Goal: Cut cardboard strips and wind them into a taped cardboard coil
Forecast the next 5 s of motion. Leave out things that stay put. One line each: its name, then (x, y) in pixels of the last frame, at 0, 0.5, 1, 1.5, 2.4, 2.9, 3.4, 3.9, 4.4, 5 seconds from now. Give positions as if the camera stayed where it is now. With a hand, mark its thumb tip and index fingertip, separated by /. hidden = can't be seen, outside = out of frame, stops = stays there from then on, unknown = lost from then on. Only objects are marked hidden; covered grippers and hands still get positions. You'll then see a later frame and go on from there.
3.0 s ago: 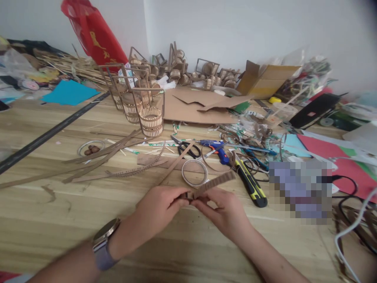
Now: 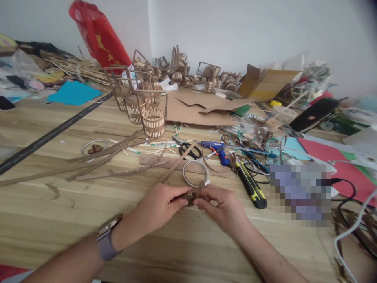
corrugated cardboard coil: (190, 197) (194, 186) (189, 190) (192, 194) (191, 193) (188, 189) (188, 195) (182, 188) (178, 212) (181, 205)
thin white tape roll: (196, 173) (196, 173) (196, 173) (196, 173) (196, 173) (196, 173) (196, 173) (195, 172) (193, 184) (185, 176)
left hand: (187, 201)/(200, 195) (189, 192)/(188, 167) (190, 195)/(191, 180) (186, 198)/(196, 187) (183, 193)/(194, 185) (190, 196)/(196, 180) (192, 204)/(198, 184) (184, 198)/(191, 177) (179, 236)/(190, 209) (181, 219)/(191, 199)
right hand: (194, 197)/(201, 210) (200, 187)/(202, 196) (193, 190)/(198, 202) (193, 195)/(199, 205) (193, 194)/(196, 201) (191, 194)/(194, 204) (190, 199)/(197, 212) (208, 183)/(196, 175) (211, 185)/(204, 183) (208, 185)/(203, 181)

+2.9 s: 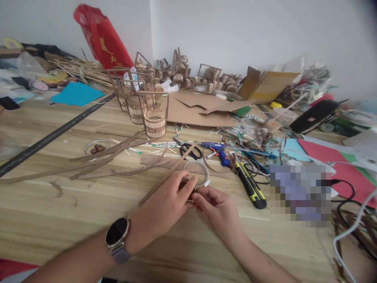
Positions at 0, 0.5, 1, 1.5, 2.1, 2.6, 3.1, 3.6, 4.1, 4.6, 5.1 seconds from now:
corrugated cardboard coil: (189, 189) (189, 194) (183, 188) (179, 211) (181, 204) (185, 207) (191, 209) (189, 196) stops
thin white tape roll: (196, 173) (196, 173) (195, 172) (194, 184) (186, 176) (186, 176) (187, 179) stops
small white tape piece: hidden hidden hidden hidden hidden hidden (203, 187) (209, 185) (200, 194) (198, 193) (196, 192)
left hand: (190, 196)/(197, 179) (192, 204)/(199, 184) (185, 197)/(192, 177) (180, 234)/(191, 209) (181, 218)/(191, 199) (184, 218)/(193, 200) (188, 220)/(198, 202) (192, 209)/(197, 190) (197, 206)/(198, 187) (199, 209)/(199, 187) (192, 207)/(199, 189)
right hand: (191, 193)/(195, 203) (190, 198)/(198, 211) (208, 183)/(196, 175) (211, 184)/(205, 183) (208, 185)/(203, 180) (206, 183)/(198, 178) (204, 184)/(201, 188) (211, 183)/(211, 182) (203, 191)/(200, 190) (200, 193)/(199, 189) (194, 195)/(193, 190)

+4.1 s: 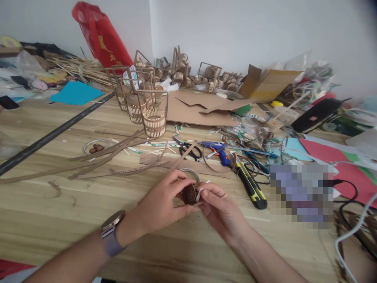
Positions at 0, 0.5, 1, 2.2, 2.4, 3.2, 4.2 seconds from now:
small white tape piece: (199, 194) (198, 193) (196, 192) (199, 195) (198, 196) (195, 191) (193, 189)
left hand: (197, 207)/(198, 188) (198, 209)/(199, 187) (191, 208)/(199, 189) (190, 205)/(200, 188) (187, 206)/(199, 190) (185, 198)/(195, 182) (183, 197)/(191, 184)
right hand: (202, 192)/(200, 190) (199, 194)/(199, 189) (193, 196)/(193, 190) (201, 199)/(198, 199) (197, 200)/(192, 195) (201, 196)/(195, 197) (200, 194)/(195, 199)

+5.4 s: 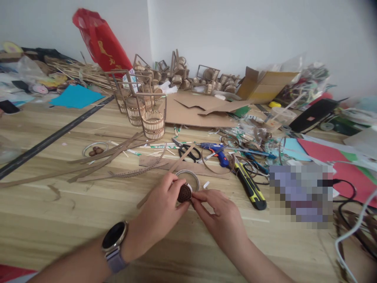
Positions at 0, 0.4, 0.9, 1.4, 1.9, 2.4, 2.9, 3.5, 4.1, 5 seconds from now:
corrugated cardboard coil: (184, 193) (185, 194) (183, 194) (182, 190) (185, 194) (187, 197) (188, 202) (183, 206) (184, 204) (186, 202)
straight cardboard strip: (174, 168) (174, 168) (174, 168) (174, 168) (174, 168) (174, 168) (174, 168) (174, 168) (169, 171) (218, 187)
left hand: (179, 197)/(187, 185) (180, 199)/(186, 190) (180, 199)/(189, 186) (180, 196)/(188, 182) (184, 199)/(192, 185) (183, 201)/(194, 187) (198, 219)/(199, 196) (193, 226)/(198, 205) (173, 169)/(170, 170) (190, 223)/(195, 194)
right hand: (196, 196)/(190, 199) (198, 197)/(194, 203) (211, 186)/(210, 193) (201, 197)/(199, 198) (199, 198)/(196, 201) (198, 198)/(198, 205) (195, 206)/(189, 195) (197, 215)/(189, 201) (193, 201)/(190, 205) (206, 187)/(204, 183)

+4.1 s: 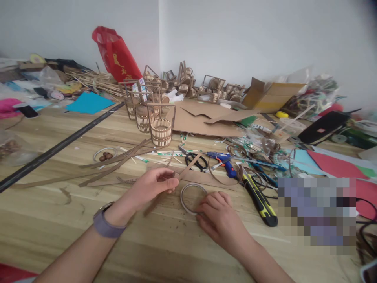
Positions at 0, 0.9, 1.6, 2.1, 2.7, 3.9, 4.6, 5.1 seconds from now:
corrugated cardboard coil: (193, 217) (196, 214) (204, 258) (200, 247) (197, 239) (196, 217) (196, 218) (198, 222)
straight cardboard strip: (176, 180) (228, 200) (245, 179) (247, 178) (215, 183) (247, 214) (246, 218) (233, 207)
left hand: (182, 179)/(178, 179) (202, 238)/(205, 207) outside/(217, 257) outside/(208, 245) outside/(208, 236) (200, 223)/(215, 214) (205, 223)/(216, 216) (197, 226)/(208, 206)
right hand: (200, 213)/(197, 216) (215, 199)/(213, 195) (230, 184)/(227, 185) (238, 179)/(234, 179) (208, 213)/(196, 208) (212, 222)/(203, 216) (210, 223)/(202, 220) (213, 226)/(200, 214)

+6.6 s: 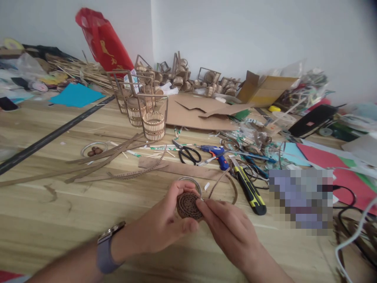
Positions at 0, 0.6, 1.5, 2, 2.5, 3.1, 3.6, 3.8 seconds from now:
corrugated cardboard coil: (189, 206) (189, 218) (192, 210) (192, 199) (185, 200) (186, 195) (187, 199) (186, 199)
straight cardboard strip: (212, 190) (201, 190) (213, 189) (223, 188) (220, 188) (228, 196) (247, 227) (243, 233)
left hand: (201, 227)/(196, 192) (198, 243)/(197, 205) (189, 232)/(188, 194) (199, 214)/(195, 190) (190, 210)/(192, 196) (191, 210)/(194, 184) (198, 218)/(198, 189) (195, 215)/(198, 191)
right hand: (207, 216)/(191, 201) (202, 217)/(191, 210) (205, 208)/(195, 203) (209, 210)/(195, 199) (202, 218)/(185, 206) (197, 206)/(196, 196) (193, 210)/(193, 208) (194, 210)/(190, 207)

